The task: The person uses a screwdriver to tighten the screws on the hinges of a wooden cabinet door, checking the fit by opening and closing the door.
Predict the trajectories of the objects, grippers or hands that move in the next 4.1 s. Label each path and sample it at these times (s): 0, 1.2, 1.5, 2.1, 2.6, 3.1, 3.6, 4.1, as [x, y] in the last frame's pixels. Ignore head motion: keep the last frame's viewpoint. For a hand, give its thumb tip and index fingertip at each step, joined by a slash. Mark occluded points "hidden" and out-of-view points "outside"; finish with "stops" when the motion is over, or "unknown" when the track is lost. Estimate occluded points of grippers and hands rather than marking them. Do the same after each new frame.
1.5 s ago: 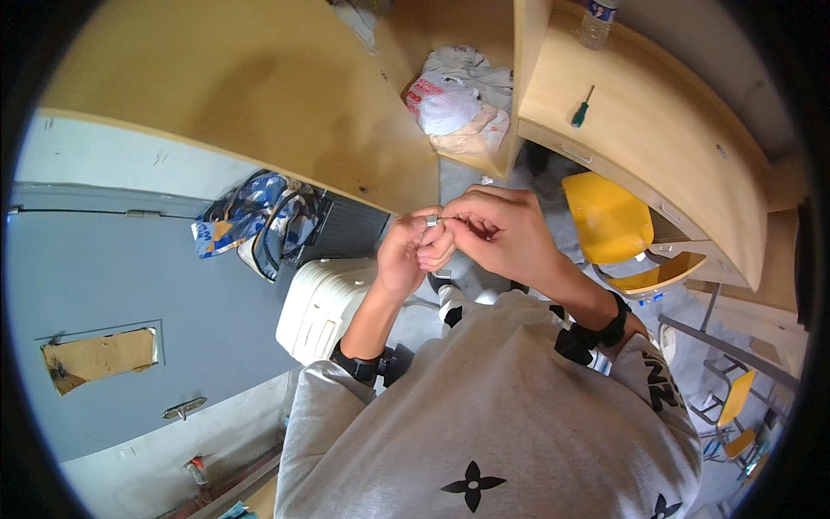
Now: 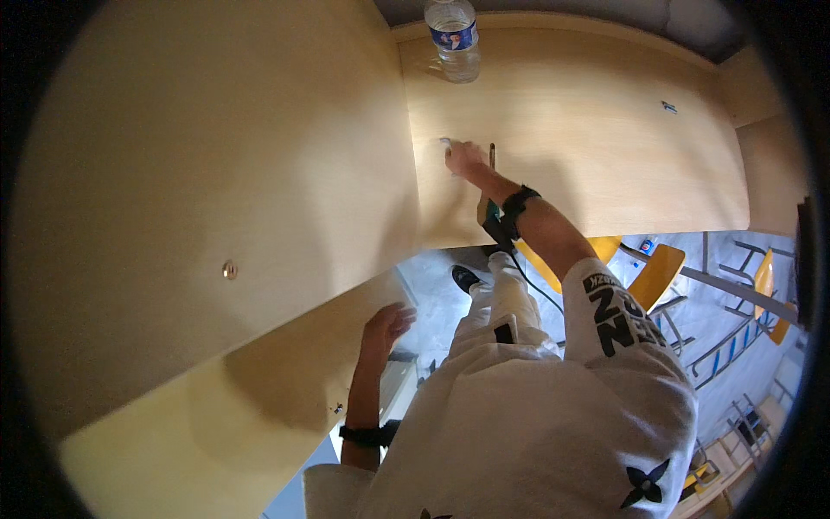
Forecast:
silver cabinet handle: [446, 143] [433, 126] [433, 126] [403, 111] [401, 94] stops
left hand: [393, 311]/[406, 304] [390, 345]/[400, 335] [394, 347]/[403, 337] [394, 345]/[403, 333] [392, 346]/[402, 334] [394, 343]/[403, 331] [392, 341]/[401, 330] [411, 356]/[410, 357]
right hand: [448, 151]/[456, 157] [417, 108]/[418, 111] [431, 114]/[436, 112] [422, 122]/[424, 118] [416, 112]/[422, 117] [421, 108]/[425, 104] [435, 117]/[437, 115] [489, 182]/[501, 186]

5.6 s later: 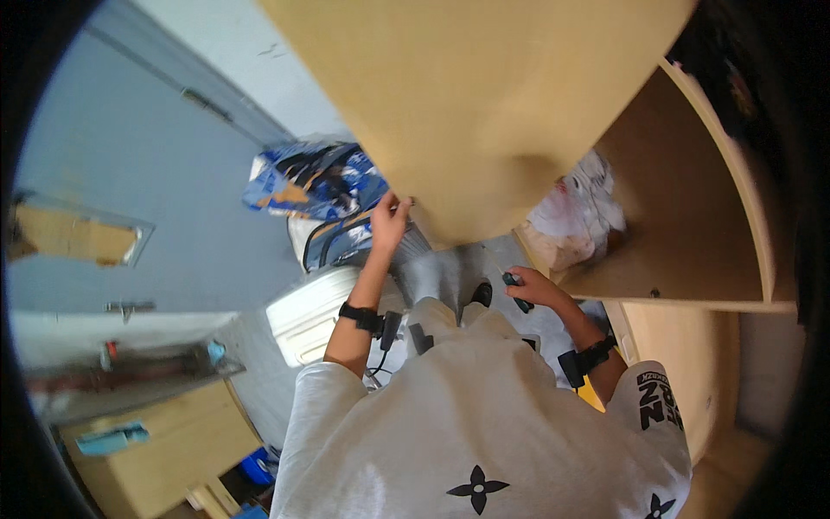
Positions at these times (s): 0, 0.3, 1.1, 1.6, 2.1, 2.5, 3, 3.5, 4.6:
green-handled screwdriver: [514, 287] [512, 289] [444, 253] [443, 253] [440, 257] [440, 250] [439, 248] [436, 255] [421, 242]
wooden cabinet door: [473, 97] [457, 93] [451, 114] [454, 115] [451, 112] [454, 112] [453, 112] [463, 112] [507, 63]
left hand: [407, 199]/[406, 192] [411, 194]/[410, 192] [417, 194]/[420, 183] [419, 198]/[421, 188] [417, 195]/[420, 183] [418, 197]/[422, 185] stops
right hand: [507, 291]/[509, 276] [507, 300]/[509, 284] [442, 255]/[438, 252] [441, 254]/[437, 252] [442, 253]/[436, 251] [446, 258]/[429, 254] [435, 252]/[425, 256] [440, 259]/[427, 260] [431, 257]/[417, 261]

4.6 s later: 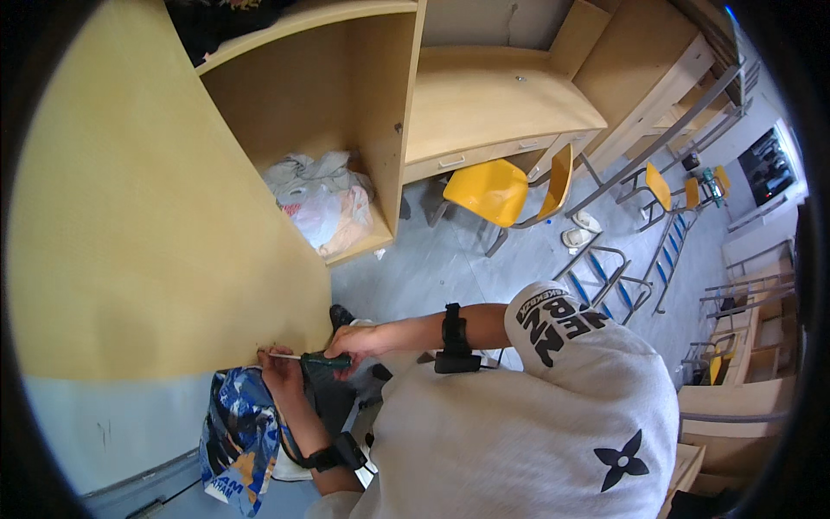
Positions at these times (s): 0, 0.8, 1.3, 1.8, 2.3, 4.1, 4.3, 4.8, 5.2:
green-handled screwdriver: [314, 359] [322, 342] [312, 332] [305, 328] [301, 323] [320, 350] [320, 348] stops
wooden cabinet door: [156, 227] [199, 292] [207, 307] stops
left hand: [260, 352]/[263, 351] [268, 342]/[276, 335] [342, 344]/[354, 339] [391, 358]/[387, 355] [347, 362]/[342, 361] [294, 341]/[295, 336] [300, 340]/[299, 335] [295, 342]/[291, 336] [288, 340]/[282, 334]
right hand: [328, 352]/[331, 367] [342, 345]/[344, 327] [338, 333]/[335, 311] [329, 325]/[323, 304] [324, 320]/[315, 299] [339, 343]/[343, 343] [343, 344]/[345, 354] [342, 345]/[343, 339] [339, 335]/[336, 333]

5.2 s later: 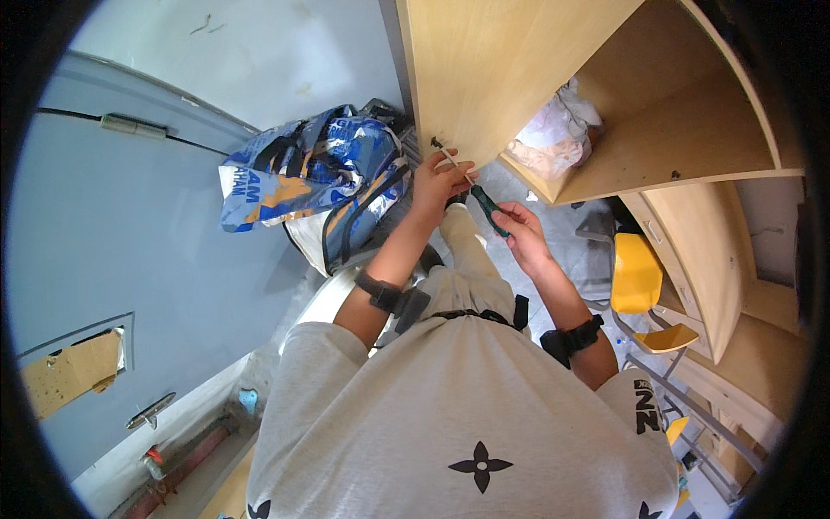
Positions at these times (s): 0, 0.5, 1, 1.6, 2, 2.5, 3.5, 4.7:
green-handled screwdriver: [479, 196] [475, 201] [469, 205] [479, 220] [473, 204] [473, 202] [463, 189] [465, 197]
left hand: [465, 163]/[458, 153] [459, 163]/[446, 154] [440, 140]/[437, 145] [422, 155]/[429, 153] [429, 152]/[440, 151] [436, 155]/[442, 147] [436, 149]/[439, 143] [447, 162]/[451, 166]
right hand: [499, 212]/[494, 206] [499, 210]/[483, 216] [477, 226]/[471, 220] [490, 223]/[477, 224] [483, 205]/[471, 209] [485, 203]/[471, 207] [470, 200]/[472, 194] [472, 213]/[484, 207]

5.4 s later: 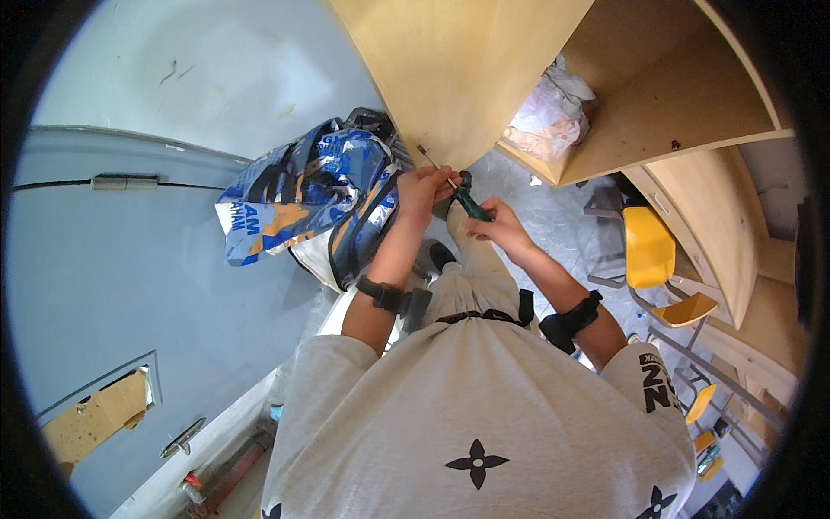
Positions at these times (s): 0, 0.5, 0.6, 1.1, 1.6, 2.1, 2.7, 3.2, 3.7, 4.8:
green-handled screwdriver: [462, 196] [462, 198] [460, 205] [459, 208] [463, 203] [463, 206] [467, 203] [466, 202] [462, 207] [483, 202]
small metal door catch: [421, 149] [421, 149] [421, 149] [421, 149] [421, 149] [421, 149] [421, 149] [421, 149] [421, 150] [454, 126]
left hand: [447, 170]/[452, 173] [447, 169]/[449, 171] [445, 167]/[449, 169] [445, 169]/[448, 173] [445, 166]/[449, 167] [442, 167]/[447, 168] [445, 161]/[452, 164] [447, 166]/[450, 166] [427, 156]/[433, 158] [442, 130]/[454, 131]
right hand: [471, 217]/[475, 210] [477, 212]/[476, 211] [479, 212]/[471, 218] [477, 216]/[468, 215] [475, 220]/[465, 218] [481, 218]/[467, 220] [486, 210]/[474, 216] [489, 206]/[473, 217] [478, 215]/[470, 218] [498, 211]/[482, 209]

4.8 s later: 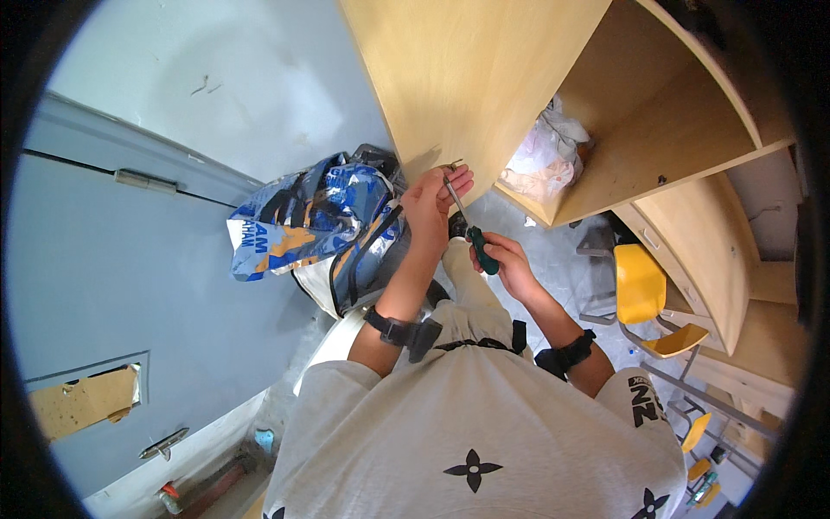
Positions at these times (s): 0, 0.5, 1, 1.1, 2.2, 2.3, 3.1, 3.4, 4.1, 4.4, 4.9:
green-handled screwdriver: [476, 237] [490, 246] [588, 248] [606, 253] [687, 318] [692, 313] [708, 282] stops
small metal door catch: [453, 165] [469, 171] [548, 221] [570, 229] hidden hidden [650, 148] stops
left hand: [441, 169]/[453, 170] [452, 169]/[467, 170] [530, 214]/[536, 215] [556, 221]/[561, 226] [649, 164]/[648, 165] [641, 156]/[639, 154] [647, 183]/[653, 170] [647, 179]/[649, 163] [644, 163]/[641, 149] [645, 166]/[644, 152] [648, 169]/[650, 155]
right hand: [490, 245]/[475, 243] [504, 254]/[490, 254] [567, 248]/[571, 261] [590, 251]/[591, 263] [685, 308]/[681, 315] [688, 304]/[686, 312] [703, 277]/[702, 284] stops

